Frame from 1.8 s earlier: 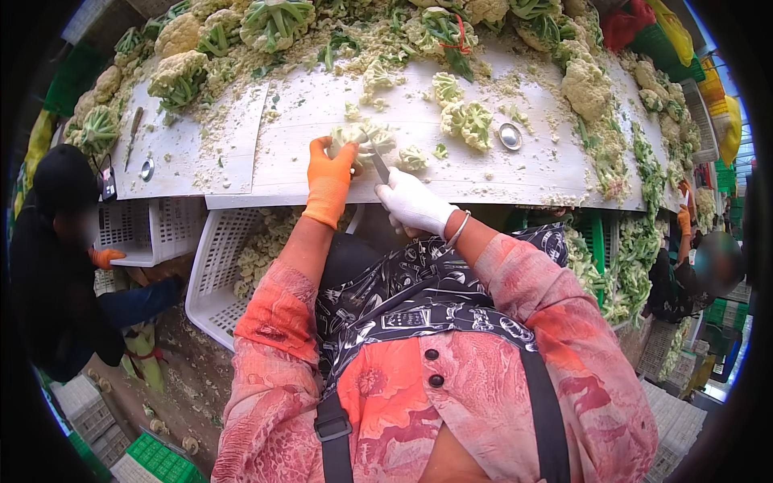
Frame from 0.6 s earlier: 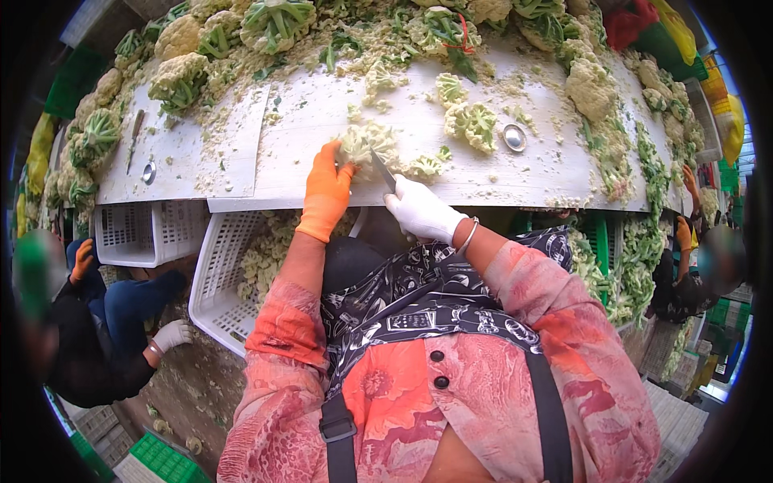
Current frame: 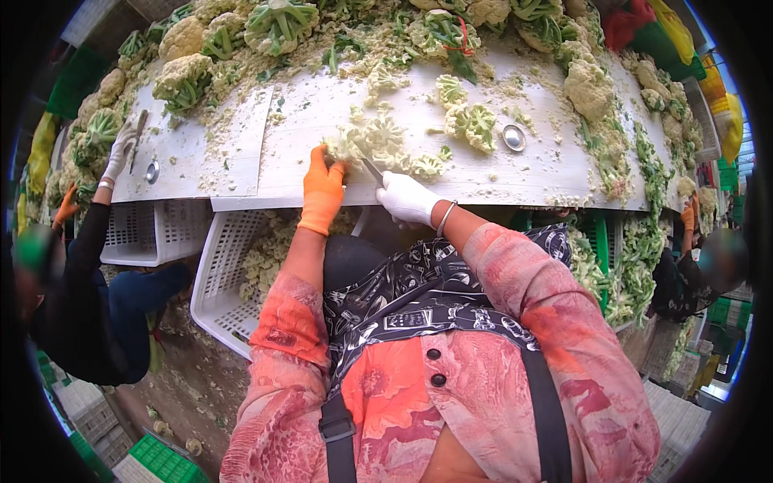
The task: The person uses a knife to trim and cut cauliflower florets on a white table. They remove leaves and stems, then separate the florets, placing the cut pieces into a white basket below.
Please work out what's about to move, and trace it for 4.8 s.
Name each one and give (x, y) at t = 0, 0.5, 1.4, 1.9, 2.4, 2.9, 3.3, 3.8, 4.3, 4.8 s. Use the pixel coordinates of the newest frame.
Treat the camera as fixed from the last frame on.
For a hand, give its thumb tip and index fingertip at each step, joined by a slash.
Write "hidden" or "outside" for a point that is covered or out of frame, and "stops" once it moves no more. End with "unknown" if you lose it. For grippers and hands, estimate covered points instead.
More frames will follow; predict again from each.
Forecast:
knife with wooden handle: (374, 173) (376, 163) (473, 140) (496, 161) (488, 141) (491, 201) (609, 215) (524, 158) (438, 174) (426, 178)
cauliflower chunk with core: (350, 149) (350, 152) (445, 184) (465, 213) (474, 238) (480, 244) hidden hidden hidden hidden
small cauliflower floret: (425, 167) (425, 167) (425, 167) (425, 167) (425, 167) (425, 167) (425, 167) (432, 137) (417, 151) (414, 154)
left hand: (340, 163)/(329, 148) (339, 166)/(334, 148) (424, 187)/(442, 173) (457, 216)/(456, 195) (467, 237)/(474, 228) (469, 217)/(471, 217) (419, 161)/(432, 141) (430, 153)/(415, 127) (402, 144)/(406, 128) (404, 150)/(408, 141)
right hand: (383, 193)/(385, 197) (388, 180)/(393, 187) (466, 169)/(449, 159) (486, 174)/(491, 171) (489, 166)/(489, 156) (487, 238)/(478, 218) (592, 229)/(590, 225) (520, 189)/(514, 175) (445, 199)/(438, 187) (434, 198)/(428, 190)

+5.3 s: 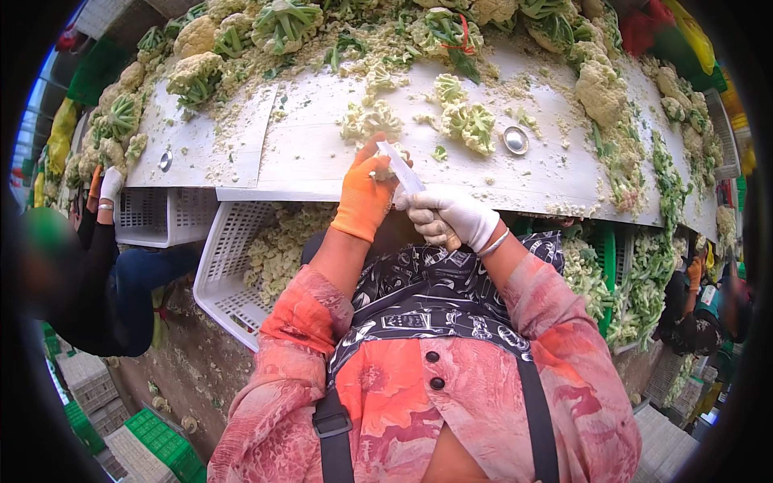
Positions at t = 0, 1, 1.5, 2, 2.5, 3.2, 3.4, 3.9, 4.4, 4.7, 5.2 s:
knife with wooden handle: (407, 179) (443, 145) (442, 145) (437, 146) (444, 147) (438, 139) (412, 146) (406, 150) (396, 168) (407, 150) (481, 124)
handful of cut florets: (358, 124) (326, 153) (279, 168) (289, 166) hidden hidden hidden hidden hidden hidden hidden
pale cauliflower floret: (382, 120) (382, 120) (382, 120) (382, 120) (382, 120) (399, 131) (388, 129) (379, 137) (375, 138) (360, 136) hidden
left hand: (379, 155)/(379, 135) (339, 160)/(334, 148) (361, 177)/(361, 145) (297, 156)/(285, 143) (318, 155)/(312, 135) (394, 141)/(389, 122) (399, 136)/(391, 116) (362, 116)/(380, 118) (384, 134)/(376, 127) (373, 130)/(364, 120) (423, 146)/(426, 118)
right hand: (411, 196)/(402, 204) (431, 161)/(421, 161) (427, 164)/(419, 164) (424, 171)/(416, 169) (433, 169)/(428, 154) (425, 156)/(423, 151) (413, 170)/(411, 162) (406, 178)/(403, 168) (396, 186)/(398, 184) (392, 166)/(392, 172) (463, 128)/(456, 129)

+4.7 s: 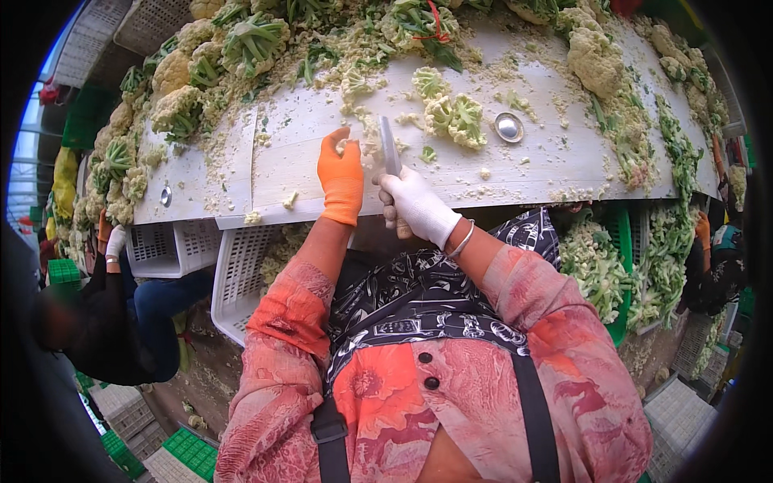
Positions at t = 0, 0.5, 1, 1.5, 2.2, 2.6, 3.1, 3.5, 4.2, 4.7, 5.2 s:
knife with wooden handle: (391, 157) (465, 117) (458, 119) (452, 120) (434, 125) (380, 155) (379, 175) (375, 170) (475, 105) (471, 105) (512, 114)
white cauliflower floret: (354, 86) (354, 86) (354, 86) (354, 86) (352, 78) (341, 146) (364, 160) (307, 168) hidden hidden hidden
left hand: (356, 140)/(347, 130) (413, 146)/(411, 117) (302, 214)/(292, 203) (333, 140)/(326, 135) (349, 97)/(336, 72) (311, 125)/(346, 119) (348, 142)/(360, 136) (313, 164)/(308, 149) (396, 187)/(391, 134) (414, 110)/(408, 96) (298, 202)/(296, 194)
right hand: (379, 176)/(380, 181) (447, 125)/(440, 126) (440, 129)/(435, 129) (434, 132)/(429, 132) (420, 147)/(413, 139) (390, 181)/(384, 166) (387, 193)/(387, 185) (380, 199)/(376, 199) (457, 120)/(450, 118) (455, 119)/(446, 121) (497, 113)/(495, 109)

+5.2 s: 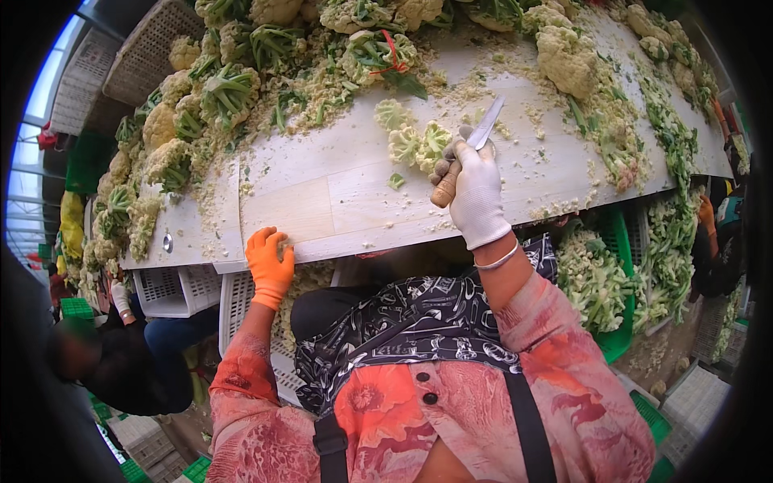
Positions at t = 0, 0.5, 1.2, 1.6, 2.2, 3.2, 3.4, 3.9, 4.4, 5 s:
knife with wooden handle: (476, 139) (450, 136) (397, 148) (367, 186) (354, 212) (439, 148) (397, 166) (358, 196) (363, 205) (375, 165)
round cauliflower floret: (390, 115) (386, 105) (355, 186) (331, 180) (318, 185) hidden hidden hidden hidden hidden
green-stemmed cauliflower floret: (406, 145) (406, 145) (406, 145) (406, 145) (406, 145) (381, 146) (364, 182) (339, 187) (347, 190) (356, 199)
left hand: (287, 246)/(284, 238) (397, 106)/(379, 93) (323, 169)/(359, 160) (325, 168)/(334, 152) (291, 173)/(312, 161) (386, 161)/(367, 125) (346, 181)/(354, 156) (316, 175)/(327, 164) (339, 186)/(334, 171) (348, 188)/(355, 176)
right hand: (459, 142)/(459, 137) (435, 150)/(432, 138) (392, 176)/(397, 168) (374, 215)/(375, 206) (356, 236)/(358, 243) (418, 161)/(418, 157) (378, 190)/(380, 183) (373, 222)/(374, 213) (357, 226)/(366, 234) (372, 201)/(373, 176)

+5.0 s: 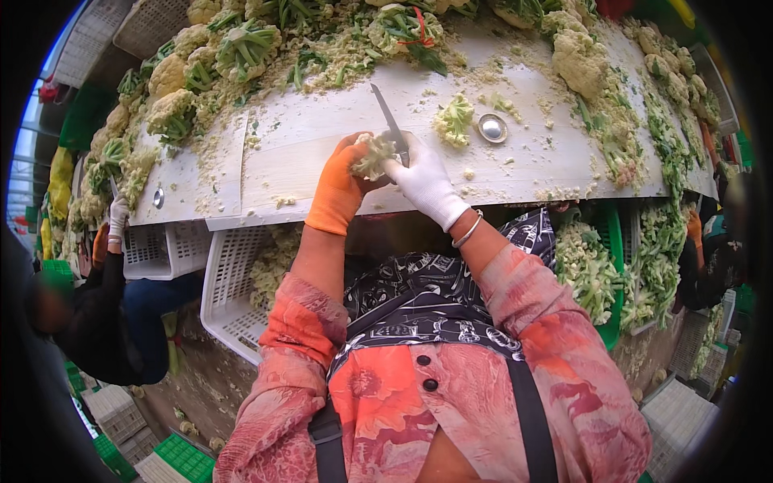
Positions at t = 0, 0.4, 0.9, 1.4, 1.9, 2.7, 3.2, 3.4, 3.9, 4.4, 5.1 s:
knife with wooden handle: (393, 127) (379, 130) (386, 138) (475, 108) (416, 115) (416, 118) (381, 155) (377, 157) (375, 162) (470, 92) (498, 106)
green-stemmed cauliflower floret: (372, 156) (375, 159) (368, 161) (254, 249) hidden hidden hidden hidden hidden hidden hidden
branched cauliflower floret: (454, 121) (454, 121) (454, 121) (454, 119) (394, 132) (356, 145) (354, 150) (355, 153) (359, 157) (362, 146) (322, 195)
left hand: (364, 145)/(371, 136) (370, 142)/(368, 144) (355, 140)/(361, 140) (243, 239)/(242, 226) (340, 130)/(355, 128) (313, 115)/(364, 116) (319, 116)/(368, 126) (320, 121)/(367, 131) (329, 128)/(365, 135) (347, 119)/(358, 120) (310, 175)/(319, 176)
right hand: (386, 160)/(389, 138) (385, 165)/(388, 152) (378, 167)/(388, 161) (456, 128)/(468, 124) (408, 144)/(405, 138) (410, 140)/(417, 134) (394, 170)/(394, 167) (394, 173)/(394, 170) (383, 181)/(385, 180) (446, 109)/(439, 116) (488, 102)/(481, 100)

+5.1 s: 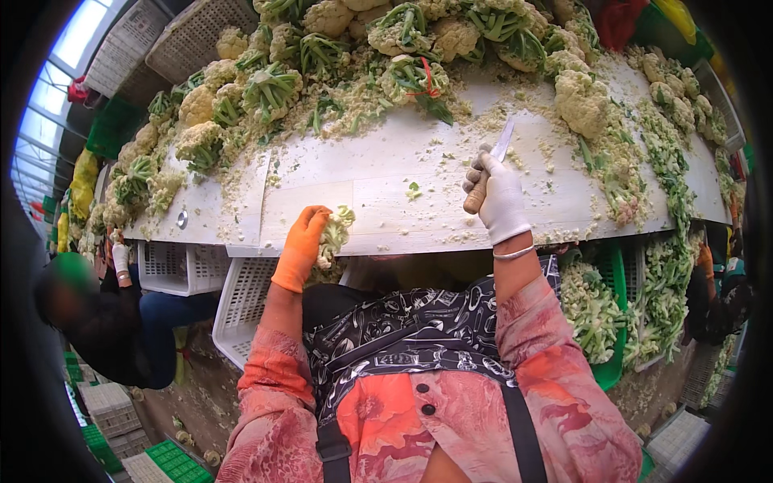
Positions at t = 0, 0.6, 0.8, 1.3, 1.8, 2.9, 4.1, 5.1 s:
knife with wooden handle: (495, 155) (492, 158) (466, 155) (543, 113) (597, 90) (591, 133) (424, 198) (454, 185)
whole cauliflower head: (581, 103) (581, 103) (581, 103) (581, 103) (573, 105) (534, 128) (400, 173) (341, 182)
leafy cauliflower stalk: hidden hidden hidden hidden hidden hidden (424, 166) (434, 147)
left hand: (323, 217)/(331, 218) (326, 176)/(322, 170) (374, 92)/(370, 81) (371, 87)/(370, 76) (379, 155)/(379, 141) (501, 113)/(497, 115) (395, 173)/(374, 148) (310, 177)/(314, 155)
right hand: (485, 151)/(480, 150) (481, 156)/(479, 149) (455, 158)/(452, 151) (521, 123)/(525, 114) (589, 99)/(596, 98) (579, 135)/(561, 129) (431, 228)/(438, 222) (463, 212)/(465, 211)

